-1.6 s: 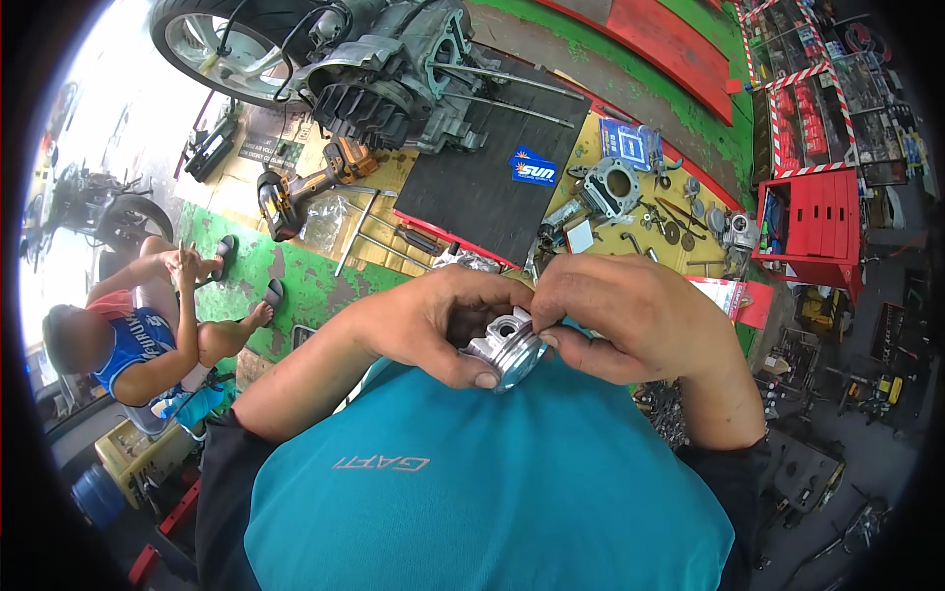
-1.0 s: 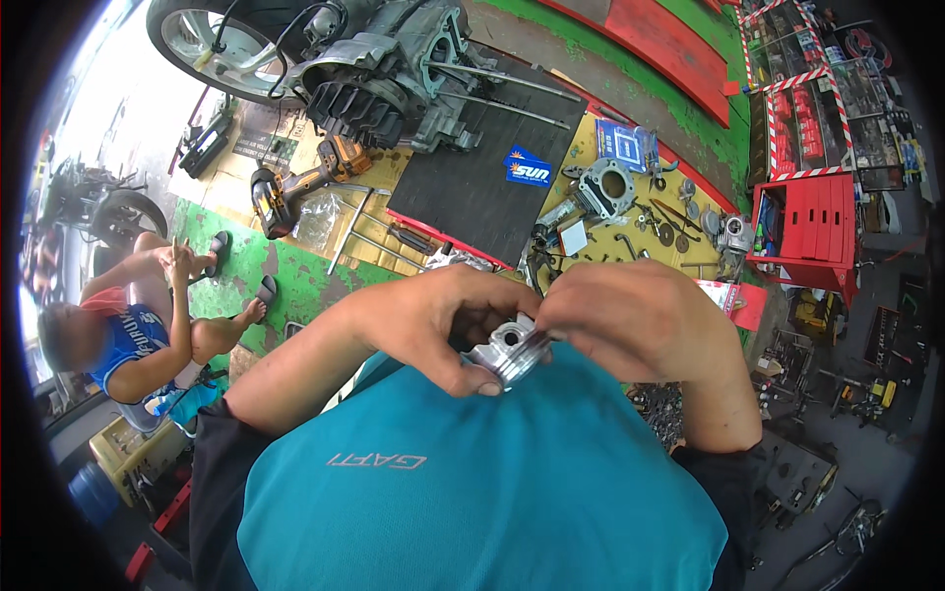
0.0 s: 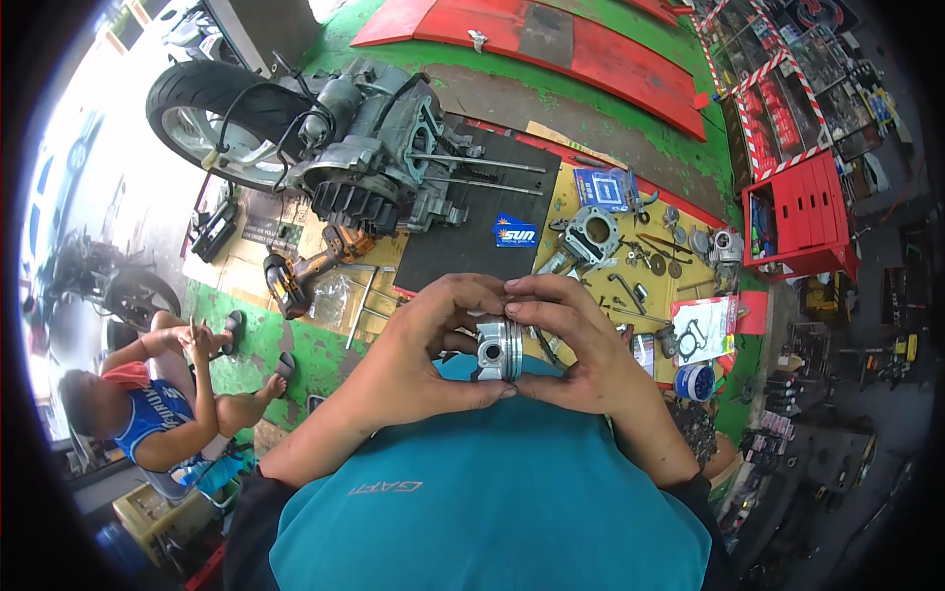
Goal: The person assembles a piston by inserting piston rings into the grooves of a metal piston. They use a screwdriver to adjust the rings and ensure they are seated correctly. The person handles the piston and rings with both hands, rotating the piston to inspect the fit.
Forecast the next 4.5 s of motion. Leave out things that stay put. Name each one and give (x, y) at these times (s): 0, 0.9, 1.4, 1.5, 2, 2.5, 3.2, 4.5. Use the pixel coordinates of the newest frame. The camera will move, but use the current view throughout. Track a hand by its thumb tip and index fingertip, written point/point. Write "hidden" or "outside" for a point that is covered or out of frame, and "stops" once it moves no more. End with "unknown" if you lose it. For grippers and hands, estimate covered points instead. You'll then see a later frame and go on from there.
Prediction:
silver metal piston with rings: (499, 350) (491, 349) (485, 356) (484, 356) (508, 361) (549, 400) (597, 439) (518, 406)
left hand: (503, 390)/(499, 306) (497, 401)/(499, 300) (488, 404)/(503, 319) (489, 404)/(504, 321) (515, 412)/(521, 319) (551, 436)/(567, 364) (596, 468)/(601, 388) (525, 441)/(515, 361)
right hand: (515, 377)/(507, 309) (510, 374)/(523, 321) (507, 373)/(503, 359) (507, 372)/(498, 366) (527, 387)/(520, 393) (564, 419)/(573, 430) (605, 445)/(621, 453) (531, 427)/(541, 420)

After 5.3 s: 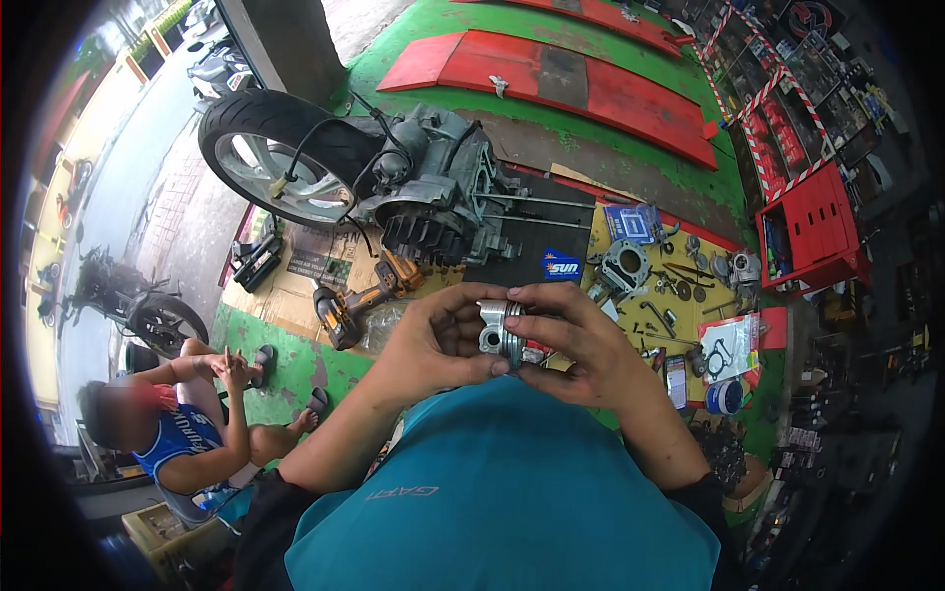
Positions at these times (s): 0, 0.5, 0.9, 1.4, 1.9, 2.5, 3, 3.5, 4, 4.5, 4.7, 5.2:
silver metal piston with rings: (501, 332) (518, 322) (556, 324) (574, 324) (578, 328) (540, 314) (511, 305) (499, 300) (554, 323) (554, 333) (538, 320) (529, 307)
left hand: (505, 367)/(506, 293) (530, 359)/(515, 278) (552, 359)/(562, 280) (561, 361)/(541, 281) (553, 369)/(555, 321) (515, 349)/(523, 318) (485, 336)/(492, 301) (474, 327)/(478, 303) (537, 355)/(540, 333) (547, 363)/(544, 348) (526, 347)/(527, 332) (519, 336)/(526, 314)
right hand: (524, 372)/(507, 323) (541, 374)/(552, 273) (562, 366)/(560, 280) (570, 366)/(578, 292) (571, 368)/(581, 295) (529, 356)/(543, 285) (493, 342)/(523, 273) (488, 333)/(515, 268) (558, 351)/(571, 294) (559, 351)/(568, 310) (540, 337)/(553, 300) (523, 327)/(545, 293)

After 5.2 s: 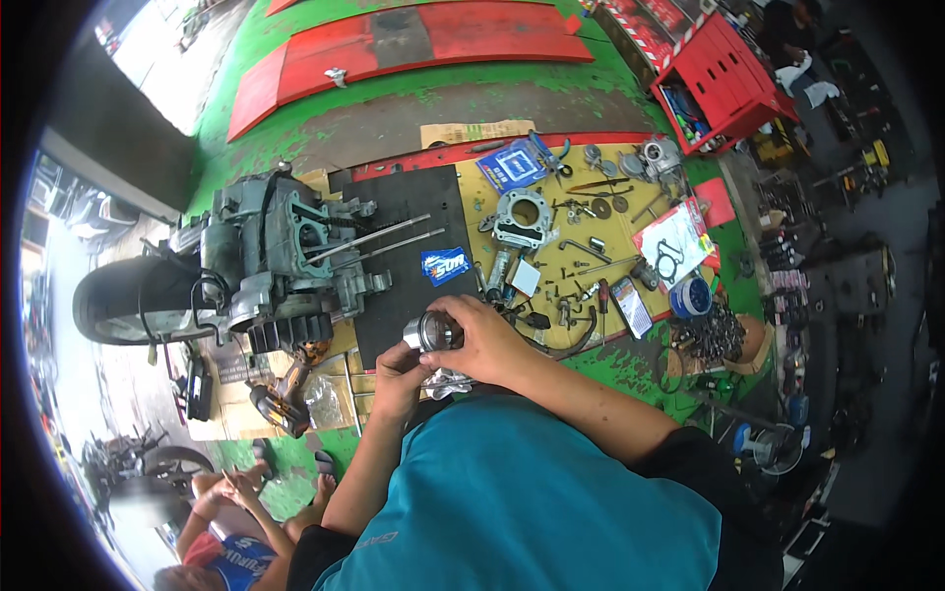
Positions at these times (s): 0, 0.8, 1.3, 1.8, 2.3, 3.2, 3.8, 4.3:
silver metal piston with rings: (428, 332) (432, 337) (425, 334) (427, 342) (432, 336) (435, 312) (435, 320) (437, 320)
left hand: (435, 363)/(432, 337) (431, 362)/(430, 341) (412, 360)/(407, 343) (421, 347)/(419, 314) (418, 341)/(424, 316) (390, 337)/(391, 325) (439, 340)/(429, 296) (446, 335)/(434, 305)
right hand: (429, 360)/(436, 311) (429, 365)/(437, 318) (428, 365)/(432, 315) (436, 376)/(429, 321) (429, 366)/(435, 316) (438, 336)/(440, 294) (487, 337)/(504, 276) (535, 354)/(560, 313)

